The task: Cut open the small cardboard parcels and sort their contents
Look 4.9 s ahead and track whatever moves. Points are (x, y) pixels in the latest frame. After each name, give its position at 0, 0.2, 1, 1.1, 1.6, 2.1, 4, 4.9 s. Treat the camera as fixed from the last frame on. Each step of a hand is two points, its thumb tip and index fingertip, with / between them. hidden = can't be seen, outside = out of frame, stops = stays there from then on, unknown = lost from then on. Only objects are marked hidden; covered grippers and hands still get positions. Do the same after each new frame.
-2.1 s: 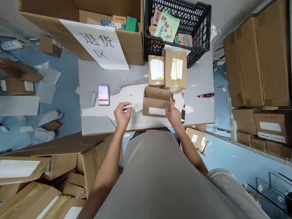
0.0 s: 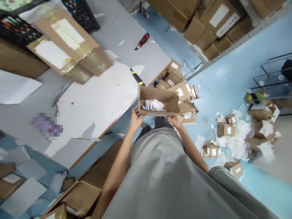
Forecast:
open cardboard box with paper scraps: (158, 102) (166, 103) (197, 90) stops
long taped cardboard parcel: (71, 40) (71, 40) (71, 40) (71, 40) (71, 40) (71, 40) (110, 102) (100, 103)
left hand: (145, 115)/(139, 107) (157, 113)/(153, 105) (185, 104)/(183, 101) (180, 106)/(178, 105) (151, 119)/(148, 121) (108, 140)/(110, 140) (107, 125)/(103, 118) (83, 123)/(90, 121)
right hand: (164, 117)/(165, 113) (177, 115)/(177, 112) (202, 105)/(199, 106) (197, 105)/(195, 106) (166, 107)/(165, 106) (121, 126)/(123, 122) (120, 91)/(117, 85) (114, 93)/(116, 94)

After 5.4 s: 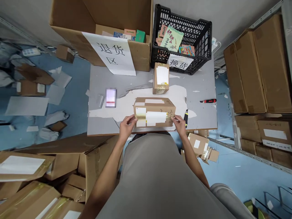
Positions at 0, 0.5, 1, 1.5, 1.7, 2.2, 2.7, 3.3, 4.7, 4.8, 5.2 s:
long taped cardboard parcel: (154, 113) (155, 112) (162, 111) (165, 112) (160, 112) (142, 114) (135, 114) (153, 113) (156, 108) (156, 107) (156, 110)
left hand: (137, 119)/(136, 116) (139, 115)/(138, 112) (161, 122)/(161, 114) (172, 128)/(171, 114) (156, 122)/(151, 111) (123, 116)/(122, 116) (115, 118)/(115, 116) (138, 116)/(135, 113) (141, 102)/(138, 106) (141, 99)/(137, 103) (141, 107)/(138, 110)
right hand: (172, 118)/(171, 116) (171, 112)/(171, 110) (182, 111)/(177, 113) (184, 110)/(179, 114) (178, 111)/(176, 112) (150, 121)/(152, 114) (127, 133)/(127, 117) (168, 113)/(169, 115) (172, 102)/(175, 106) (171, 99)/(175, 104) (173, 107)/(175, 112)

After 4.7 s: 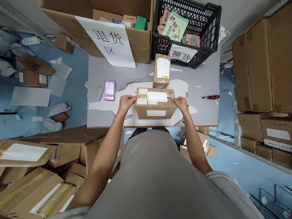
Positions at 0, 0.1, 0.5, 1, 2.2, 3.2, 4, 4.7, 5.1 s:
long taped cardboard parcel: (156, 103) (155, 101) (155, 105) (154, 112) (153, 112) (161, 107) stops
small taped cardboard parcel: (162, 71) (162, 71) (162, 71) (162, 71) (175, 74) stops
yellow and black utility knife: (188, 109) (188, 109) (188, 109) (188, 109) (188, 109) (185, 111) (160, 100) (113, 107) (105, 105)
left hand: (139, 96)/(136, 100) (139, 92)/(136, 97) (139, 101)/(137, 104) (138, 112)/(135, 113) (173, 88)/(169, 82) (148, 109)/(142, 101) (147, 109)/(147, 105) stops
right hand: (172, 97)/(175, 102) (171, 94)/(175, 99) (173, 103)/(174, 107) (172, 112)/(171, 115) (179, 86)/(180, 85) (184, 107)/(187, 107) (176, 104)/(175, 101) (154, 109)/(154, 106) (154, 108)/(152, 106)

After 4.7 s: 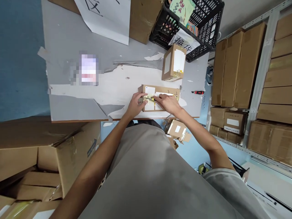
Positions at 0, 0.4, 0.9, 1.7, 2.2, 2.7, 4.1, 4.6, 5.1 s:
long taped cardboard parcel: (159, 99) (159, 99) (159, 99) (160, 99) (160, 98) hidden (163, 101) stops
yellow and black utility knife: (154, 99) (153, 98) (151, 97) (154, 98) (166, 99) (185, 100) (187, 99) (186, 104) (157, 112)
right hand: (156, 101)/(153, 97) (157, 100)/(153, 97) (156, 98)/(152, 98) (158, 98)/(153, 98) (171, 99)/(167, 101) (187, 101)/(181, 101) (180, 100)/(178, 102) (181, 104)/(180, 102) (159, 118)/(157, 107)

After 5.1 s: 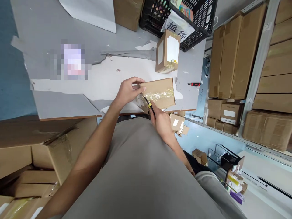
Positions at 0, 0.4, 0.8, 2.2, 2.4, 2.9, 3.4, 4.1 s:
long taped cardboard parcel: (157, 95) (157, 95) (157, 96) (146, 95) (136, 98) (141, 98) (139, 98) (138, 97)
yellow and black utility knife: (149, 105) (147, 102) (148, 105) (172, 101) (171, 98) (163, 101) (163, 98) (161, 97)
left hand: (145, 89)/(144, 83) (145, 89)/(145, 84) (145, 90)/(146, 85) (151, 96)/(149, 76) (152, 95)/(152, 84) (158, 93)/(154, 85) (156, 94)/(155, 85) (155, 94)/(155, 85)
right hand: (152, 111)/(151, 100) (150, 115)/(150, 99) (150, 117)/(150, 102) (173, 98)/(169, 97) (170, 99)/(167, 96) (165, 104)/(161, 97) (167, 103)/(163, 95) (166, 104)/(162, 94)

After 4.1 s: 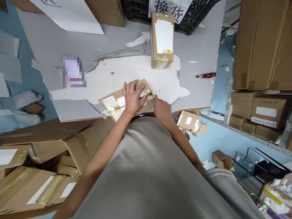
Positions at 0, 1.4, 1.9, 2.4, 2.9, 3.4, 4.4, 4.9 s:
long taped cardboard parcel: (127, 100) (142, 95) (143, 95) (144, 94) stops
yellow and black utility knife: (154, 99) (167, 99) (165, 99) (165, 96) (166, 101) (165, 92) (165, 94) (164, 92)
left hand: (147, 95)/(146, 85) (138, 93)/(123, 75) (140, 93)/(124, 75) stops
right hand: (159, 106)/(155, 95) (166, 102)/(166, 96) (166, 103)/(166, 93) (167, 106)/(167, 91) (169, 110)/(169, 97) (166, 100)/(167, 89) stops

